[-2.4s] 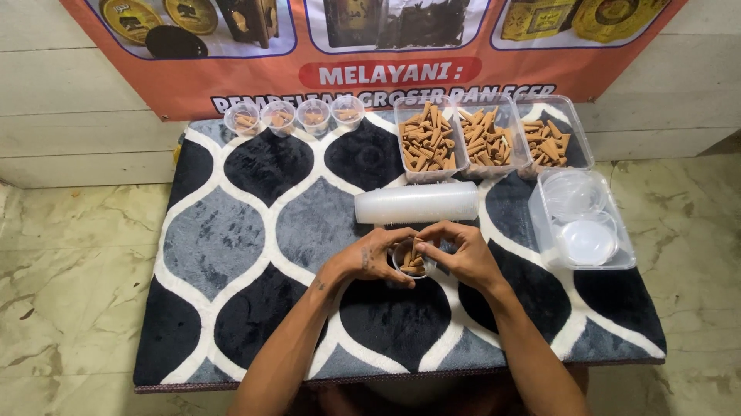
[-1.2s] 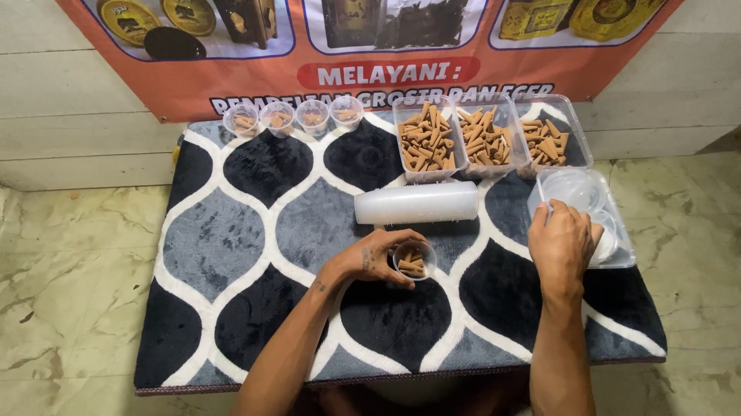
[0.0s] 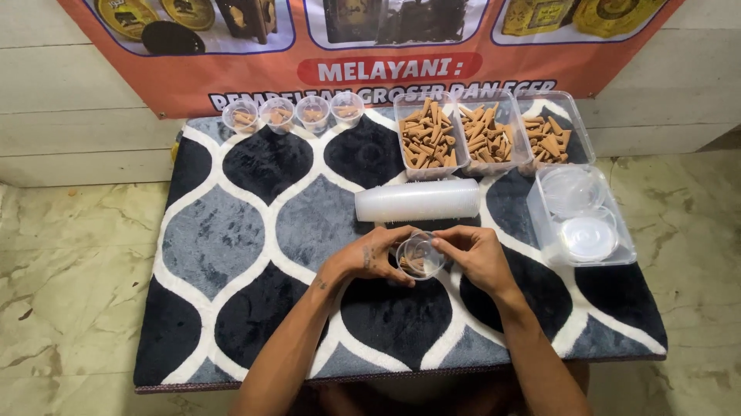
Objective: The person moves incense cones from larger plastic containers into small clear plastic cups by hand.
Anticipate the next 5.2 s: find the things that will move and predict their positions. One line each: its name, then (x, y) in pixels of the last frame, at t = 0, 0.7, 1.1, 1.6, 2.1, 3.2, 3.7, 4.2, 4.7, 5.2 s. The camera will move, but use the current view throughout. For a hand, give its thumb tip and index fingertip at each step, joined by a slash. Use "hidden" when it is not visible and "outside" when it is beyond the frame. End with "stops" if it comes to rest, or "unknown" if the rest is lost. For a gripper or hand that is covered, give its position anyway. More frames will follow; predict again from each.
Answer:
small clear plastic cup: (416, 260) (417, 260) (415, 259) (420, 256) (419, 254) (417, 236) (422, 242) (424, 250) stops
round clear plastic lid: (421, 254) (418, 256) (416, 257) (421, 253) (420, 251) (417, 234) (423, 240) (425, 248) stops
left hand: (415, 286)/(429, 237) (415, 285)/(428, 238) (416, 286)/(427, 243) (420, 286)/(436, 235) (419, 265)/(432, 232) (418, 240)/(423, 216) (425, 252)/(427, 234) (428, 260)/(430, 241) (430, 261)/(430, 242) (433, 271)/(431, 241)
right hand: (431, 242)/(428, 234) (421, 242)/(421, 241) (417, 242)/(420, 242) (429, 237)/(428, 236) (431, 236)/(429, 232) (426, 250)/(432, 209) (438, 235)/(431, 217) (441, 230)/(413, 226) stops

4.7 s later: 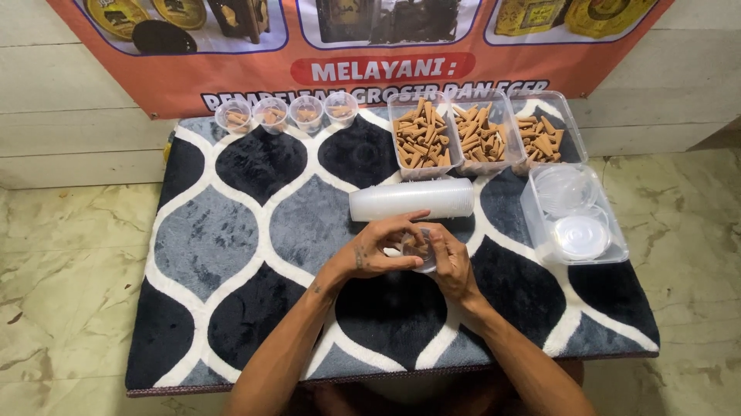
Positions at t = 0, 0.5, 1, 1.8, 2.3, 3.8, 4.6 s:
small clear plastic cup: (419, 251) (418, 249) (391, 221) (243, 176) (236, 166) (227, 108) (227, 105)
round clear plastic lid: (419, 248) (418, 247) (391, 218) (243, 172) (235, 163) (226, 104) (226, 101)
left hand: (424, 261)/(423, 242) (427, 272)/(425, 241) (401, 258)/(394, 210) (266, 181)/(240, 170) (245, 186)/(238, 162) (237, 120)/(228, 103) (259, 158)/(221, 114)
right hand: (431, 230)/(406, 231) (431, 229)/(407, 228) (455, 228)/(420, 219) (429, 234)/(411, 224) (428, 234)/(411, 224) (426, 236)/(409, 226) (427, 234)/(409, 232)

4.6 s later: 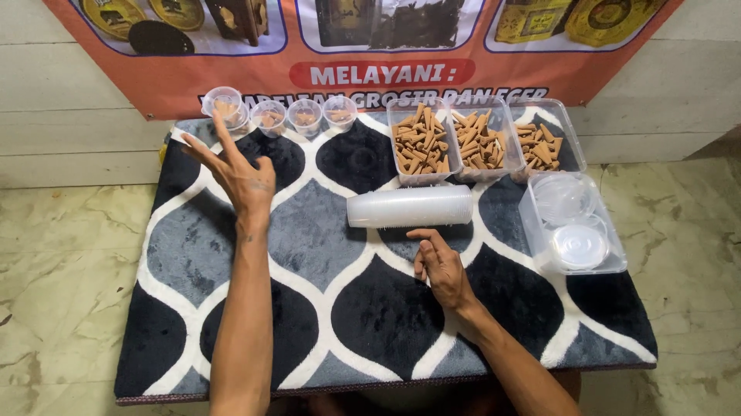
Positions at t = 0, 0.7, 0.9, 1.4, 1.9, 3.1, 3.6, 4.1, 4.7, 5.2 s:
small clear plastic cup: hidden hidden hidden hidden hidden (411, 238) (417, 276) (421, 280) (419, 274) (417, 273)
left hand: (256, 162)/(218, 116) (397, 239)/(378, 186) (394, 237)/(377, 187) (395, 236)/(379, 187) (395, 237)/(379, 188) (420, 279)/(410, 208) (417, 303)/(429, 260) (413, 306)/(434, 255) (415, 300)/(431, 254) (414, 298)/(429, 252)
right hand: (426, 241)/(408, 239) (471, 219)/(475, 207) (476, 218)/(469, 209) (475, 217)/(467, 211) (473, 216)/(468, 212) (423, 254)/(413, 249) (467, 276)/(449, 238) (447, 240)/(442, 236) (426, 149)/(420, 142) (415, 143)/(413, 139)

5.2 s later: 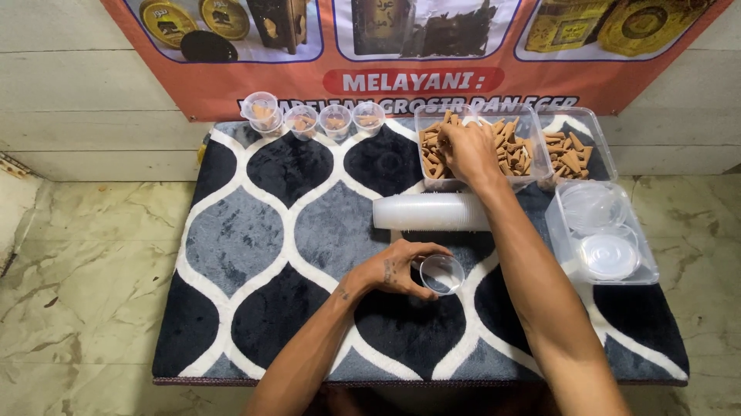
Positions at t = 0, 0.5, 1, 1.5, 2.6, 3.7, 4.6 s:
brown incense cone: hidden (435, 185) (440, 254) (433, 271) (435, 281) stops
left hand: (437, 298)/(453, 254) (439, 293)/(451, 247) (440, 293)/(452, 238) (436, 294)/(448, 248) stops
right hand: (442, 149)/(439, 144) (437, 195)/(433, 180) (440, 258)/(436, 252) (438, 277)/(435, 272) (429, 176)/(432, 176) (436, 267)/(437, 264) (437, 267)/(435, 265)

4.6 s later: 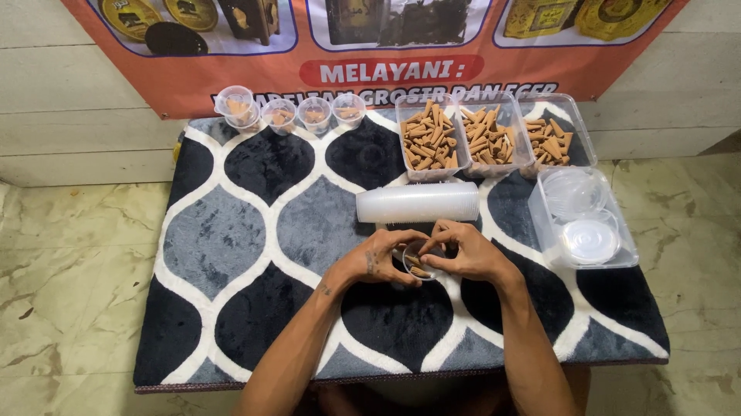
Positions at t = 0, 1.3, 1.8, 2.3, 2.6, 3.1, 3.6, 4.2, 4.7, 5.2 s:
brown incense cone: hidden hidden (419, 150) (418, 245) (417, 251) (413, 253) (418, 263) hidden hidden hidden
left hand: (424, 287)/(435, 240) (422, 289)/(434, 241) (423, 289)/(435, 240) (423, 283)/(429, 236) (423, 284)/(426, 238) (424, 287)/(411, 242) (423, 292)/(426, 239) (426, 287)/(437, 235) stops
right hand: (423, 260)/(420, 257) (417, 161)/(414, 158) (419, 157)/(419, 149) (432, 255)/(423, 243) (429, 259)/(421, 251) (425, 262)/(418, 254) (435, 246)/(430, 251) (432, 217)/(429, 213) (447, 153)/(431, 135) (434, 139)/(431, 136)

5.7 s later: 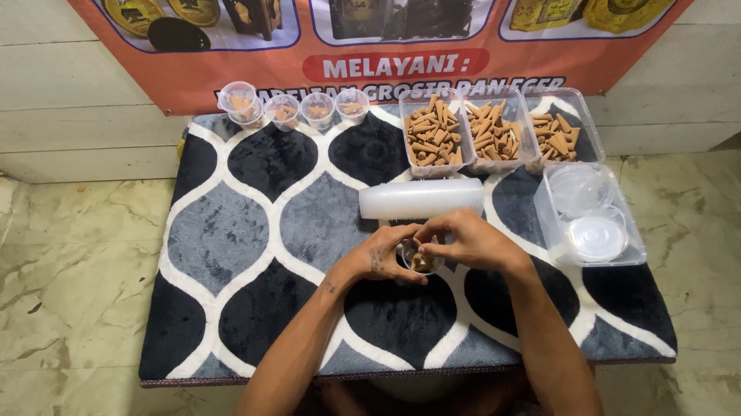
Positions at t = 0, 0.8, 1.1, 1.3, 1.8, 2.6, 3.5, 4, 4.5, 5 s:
small clear plastic cup: (420, 255) (420, 256) (422, 256) (422, 255) (421, 255) (420, 256) (383, 266) (387, 267) (397, 267) (400, 266)
brown incense cone: hidden hidden hidden hidden (457, 129) (415, 253) hidden hidden hidden hidden
left hand: (426, 287)/(433, 239) (427, 287)/(431, 241) (429, 283)/(437, 234) (428, 284)/(436, 233) (427, 285)/(435, 233) (428, 286)/(437, 235) (381, 293)/(406, 250) (385, 299)/(410, 250) (391, 300)/(422, 253) (396, 299)/(422, 251)
right hand: (421, 251)/(417, 249) (418, 254)/(413, 251) (456, 154)/(457, 149) (454, 145)/(456, 137) (453, 135)/(457, 132) (427, 257)/(423, 252) (419, 256)/(445, 271) (501, 190)/(496, 213) (571, 206)/(563, 191) (595, 220)/(590, 214)

